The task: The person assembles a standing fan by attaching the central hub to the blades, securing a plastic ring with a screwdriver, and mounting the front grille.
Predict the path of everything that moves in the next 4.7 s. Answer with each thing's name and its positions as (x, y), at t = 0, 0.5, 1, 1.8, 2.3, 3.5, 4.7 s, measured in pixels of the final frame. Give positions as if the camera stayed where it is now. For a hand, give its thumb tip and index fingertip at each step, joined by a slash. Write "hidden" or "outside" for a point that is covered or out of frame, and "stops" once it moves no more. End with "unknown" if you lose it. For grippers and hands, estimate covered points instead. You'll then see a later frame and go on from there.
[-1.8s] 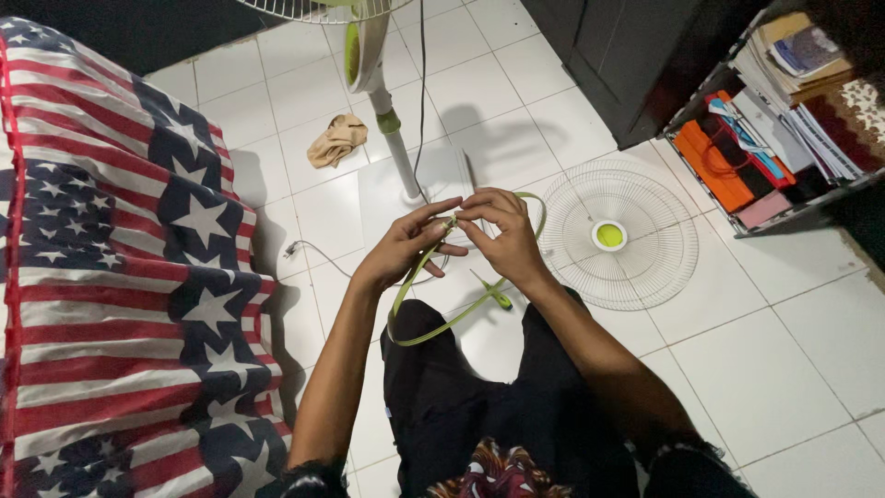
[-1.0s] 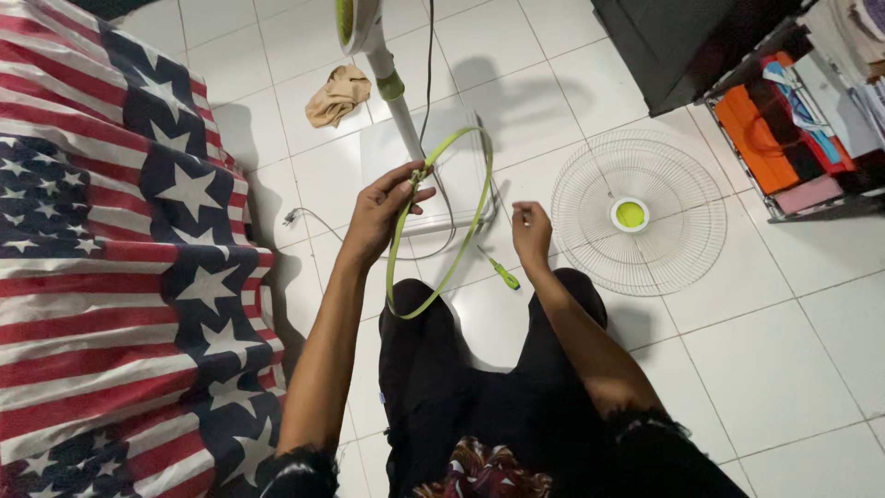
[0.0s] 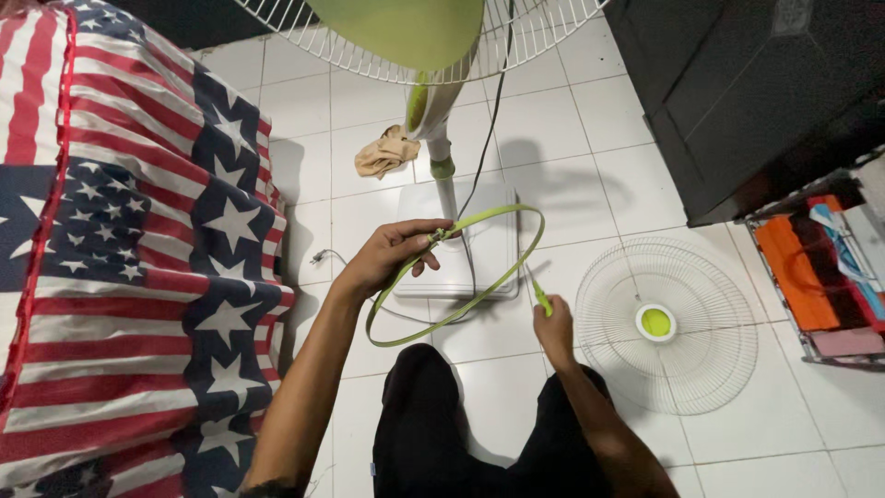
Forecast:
green plastic fan ring: (473, 303) (483, 373) (498, 436) (514, 452) (513, 455) stops
green-handled screwdriver: (541, 296) (573, 322) (557, 378) (558, 389) (564, 386) (579, 380) (585, 391)
left hand: (428, 240)/(449, 226) (420, 277)/(448, 260) (451, 317)/(486, 298) (450, 318)/(485, 302) (454, 316)/(488, 301) (472, 338)/(503, 317) (476, 350)/(508, 331)
right hand: (539, 303)/(545, 297) (588, 317)/(586, 289) (578, 361)/(572, 337) (581, 369)/(572, 343) (581, 367)/(575, 343) (591, 362)/(578, 333) (601, 374)/(610, 342)

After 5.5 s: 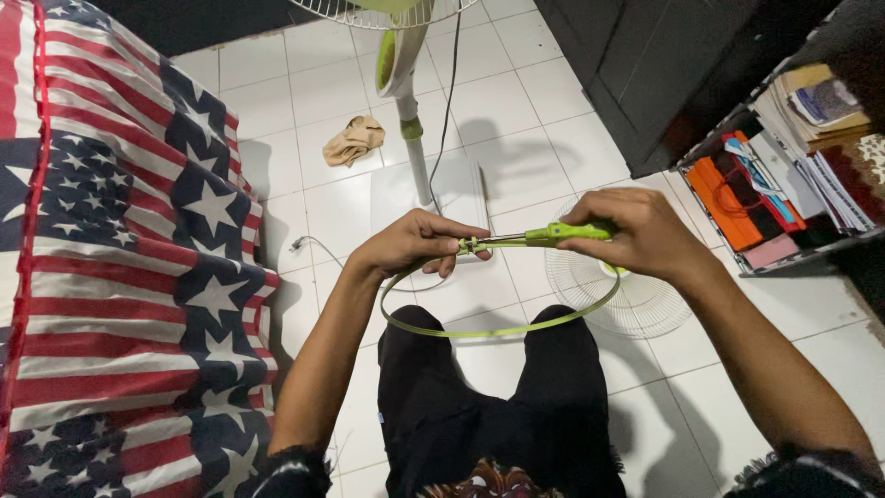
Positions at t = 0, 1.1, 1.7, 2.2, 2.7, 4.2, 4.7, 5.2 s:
green plastic fan ring: (498, 332) (493, 352) (498, 357) (501, 360) (500, 351) (496, 314) (494, 338) (493, 343)
right hand: (562, 249)/(570, 230) (562, 249)/(569, 218) (561, 232)/(558, 221) (559, 225)/(558, 226) (564, 227)/(561, 223) (563, 235)/(572, 229) (561, 223)/(560, 231) (568, 235)/(571, 224)

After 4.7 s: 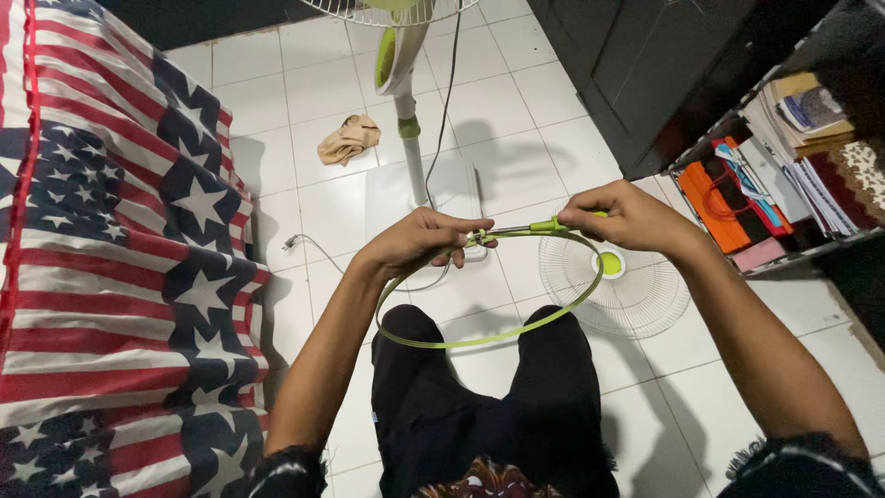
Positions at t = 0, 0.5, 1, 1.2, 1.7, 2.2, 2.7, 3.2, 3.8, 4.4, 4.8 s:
green plastic fan ring: (492, 338) (491, 342) (477, 318) (476, 323) (477, 319) (490, 356) (486, 340) (491, 357) (499, 367) (494, 366) (495, 361)
left hand: (463, 241)/(489, 223) (467, 236)/(488, 222) (472, 236)/(493, 223) (469, 230)/(489, 219) (466, 238)/(488, 223) (452, 244)/(476, 219) (458, 251)/(479, 240) (458, 248)/(482, 234) (462, 250)/(485, 237) stops
right hand: (559, 223)/(558, 230) (566, 235)/(569, 224) (556, 221)/(550, 213) (553, 220)/(547, 212) (564, 223)/(558, 205) (550, 241)/(544, 212) (557, 246)/(544, 233) (561, 241)/(553, 237) (562, 228)/(557, 233) (560, 235)/(552, 234) (564, 238)/(564, 243)

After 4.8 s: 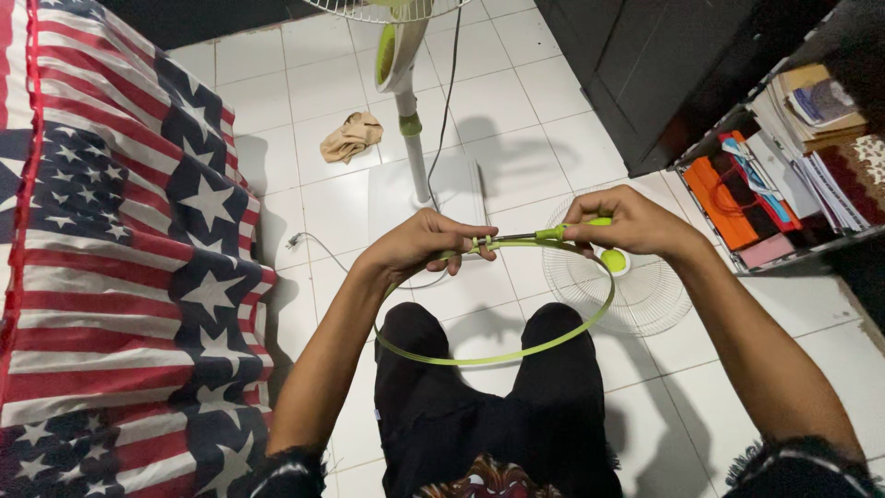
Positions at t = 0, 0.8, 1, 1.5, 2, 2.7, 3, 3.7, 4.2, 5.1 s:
green plastic fan ring: (498, 360) (490, 344) (487, 331) (491, 346) (495, 350) (494, 354) (495, 342) (500, 377) (497, 366) (500, 368)
right hand: (567, 236)/(566, 241) (569, 227)/(563, 222) (569, 228)/(565, 223) (573, 224)/(565, 221) (569, 225)/(576, 221) (568, 227)/(578, 223) (568, 228)/(573, 228) (566, 229)/(559, 227) (567, 224)/(560, 224) (569, 228)/(568, 221)

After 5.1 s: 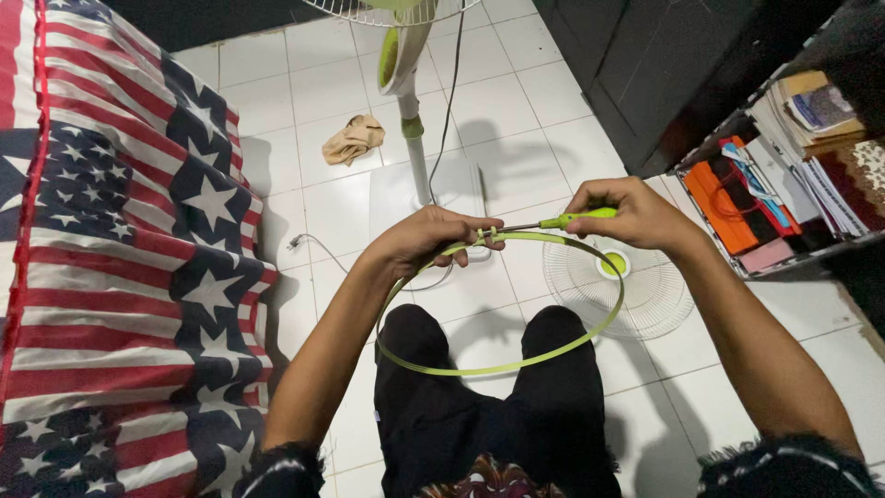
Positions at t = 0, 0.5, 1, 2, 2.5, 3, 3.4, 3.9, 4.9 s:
green plastic fan ring: (501, 369) (504, 372) (504, 370) (479, 247) (491, 295) (498, 288) (499, 292) (498, 311) (499, 319)
green-handled screwdriver: (559, 221) (558, 223) (559, 225) (550, 208) (545, 209) (549, 215) stops
left hand: (469, 237)/(498, 226) (468, 236)/(501, 227) (472, 240)/(501, 229) (480, 222)/(479, 197) (479, 222)/(480, 206) (483, 228)/(486, 207) (489, 236)/(493, 216) (489, 237)/(491, 199) (463, 225)/(461, 223)
right hand: (569, 230)/(569, 223) (569, 229)/(562, 225) (569, 232)/(569, 226) (556, 230)/(558, 203) (558, 217)/(550, 200) (561, 230)/(563, 210) stops

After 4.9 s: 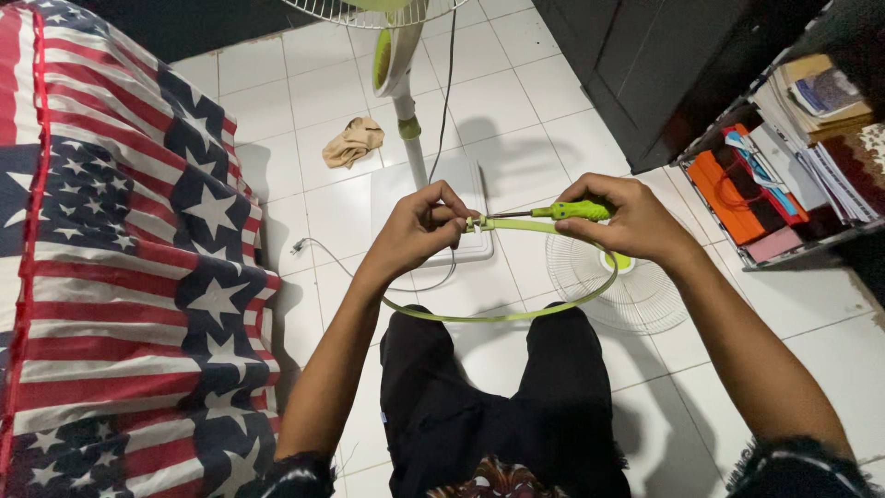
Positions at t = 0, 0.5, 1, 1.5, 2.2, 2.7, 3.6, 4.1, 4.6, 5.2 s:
green plastic fan ring: (498, 318) (509, 341) (497, 314) (501, 332) (501, 347) (497, 296) (499, 286) (496, 313) stops
left hand: (460, 224)/(458, 222) (451, 219)/(441, 220) (447, 226)/(439, 222) (448, 226)/(441, 222) (452, 227)/(450, 222) (453, 229)/(447, 222) (460, 235)/(451, 227) (465, 241)/(458, 231) (463, 235)/(455, 224) (458, 232)/(451, 223)
right hand: (560, 232)/(563, 211) (554, 236)/(564, 217) (552, 233)/(561, 217) (551, 222)/(563, 215) (556, 240)/(559, 231) (556, 229)/(551, 204) (563, 234)/(551, 219) (564, 233)/(556, 211) (564, 231)/(565, 218) (562, 236)/(560, 218)

